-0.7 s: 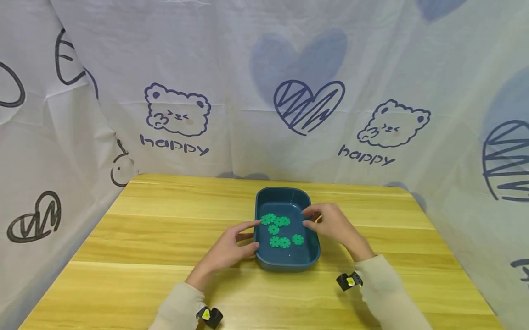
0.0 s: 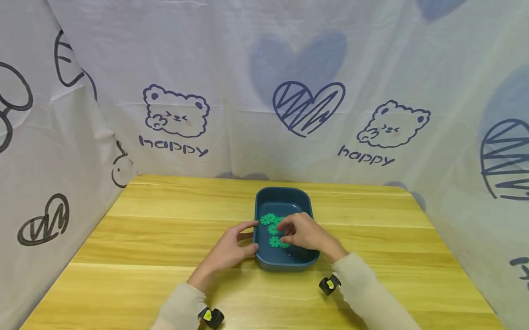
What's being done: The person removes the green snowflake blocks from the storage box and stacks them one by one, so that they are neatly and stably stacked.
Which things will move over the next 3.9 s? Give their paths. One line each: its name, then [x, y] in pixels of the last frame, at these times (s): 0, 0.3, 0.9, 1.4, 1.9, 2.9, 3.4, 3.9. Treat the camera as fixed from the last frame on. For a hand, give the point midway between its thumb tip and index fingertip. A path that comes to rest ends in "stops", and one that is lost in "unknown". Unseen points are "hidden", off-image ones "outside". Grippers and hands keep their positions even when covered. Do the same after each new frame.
green snowflake block: [274, 241] [274, 241] [275, 244] [275, 246] [274, 247] [313, 234] [332, 238] [334, 242]
right hand: [276, 232] [273, 237] [271, 241] [269, 243] [270, 244] [309, 232] [326, 235] [329, 240]

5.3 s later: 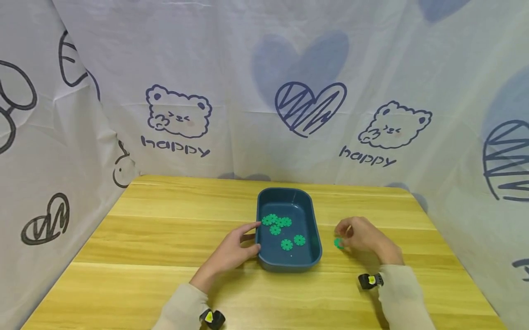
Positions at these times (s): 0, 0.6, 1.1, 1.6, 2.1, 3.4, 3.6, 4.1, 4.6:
green snowflake block: [287, 245] [287, 245] [287, 245] [286, 245] [287, 244] [320, 229] [326, 229] [334, 232] [337, 238]
right hand: [331, 236] [307, 229] [284, 239] [281, 242] [282, 241] [313, 228] [319, 228] [326, 230] [329, 236]

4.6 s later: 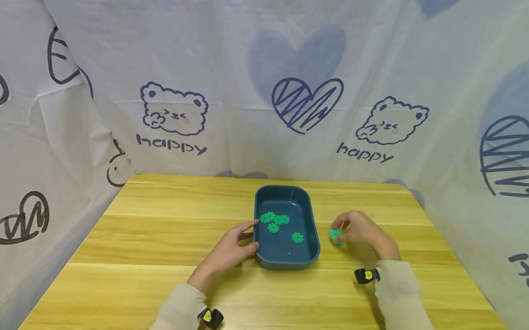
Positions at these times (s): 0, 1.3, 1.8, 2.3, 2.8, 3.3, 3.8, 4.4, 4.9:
right hand: [327, 232] [330, 238] [330, 238] [330, 237] [328, 233] [315, 221] [292, 227] [292, 234] [292, 233]

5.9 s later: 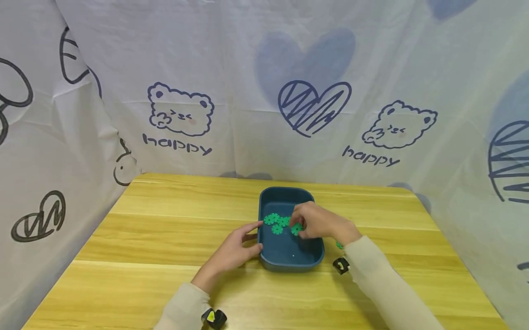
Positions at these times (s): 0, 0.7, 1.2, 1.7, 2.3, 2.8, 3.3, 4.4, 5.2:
green snowflake block: [297, 229] [312, 223] [332, 229] [342, 235] [343, 238] [344, 239] [344, 241] stops
right hand: [291, 228] [307, 223] [326, 228] [335, 233] [335, 236] [337, 237] [337, 238] stops

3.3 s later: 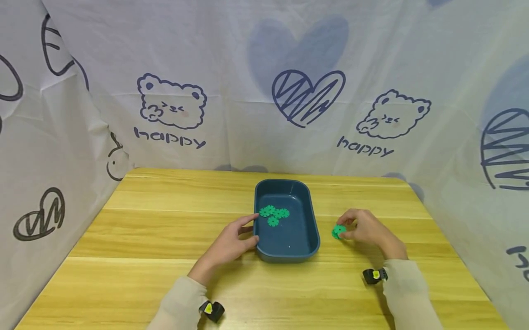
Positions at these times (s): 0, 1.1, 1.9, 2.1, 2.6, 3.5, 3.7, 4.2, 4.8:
right hand: [332, 227] [330, 229] [330, 230] [330, 230] [330, 230] [324, 218] [315, 209] [280, 201] [272, 208]

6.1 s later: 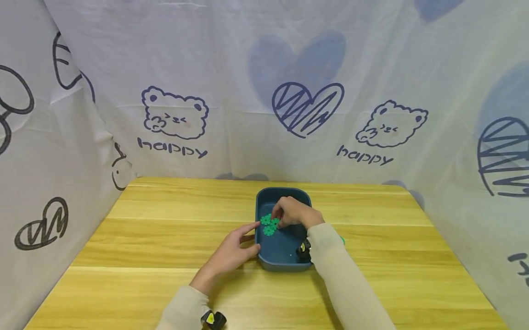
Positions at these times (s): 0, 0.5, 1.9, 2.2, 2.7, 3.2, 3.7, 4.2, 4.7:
green snowflake block: [274, 223] [275, 222] [276, 215] [285, 211] [312, 217] [333, 228] [338, 238] stops
right hand: [272, 221] [271, 218] [272, 212] [281, 209] [306, 215] [325, 225] [330, 234] stops

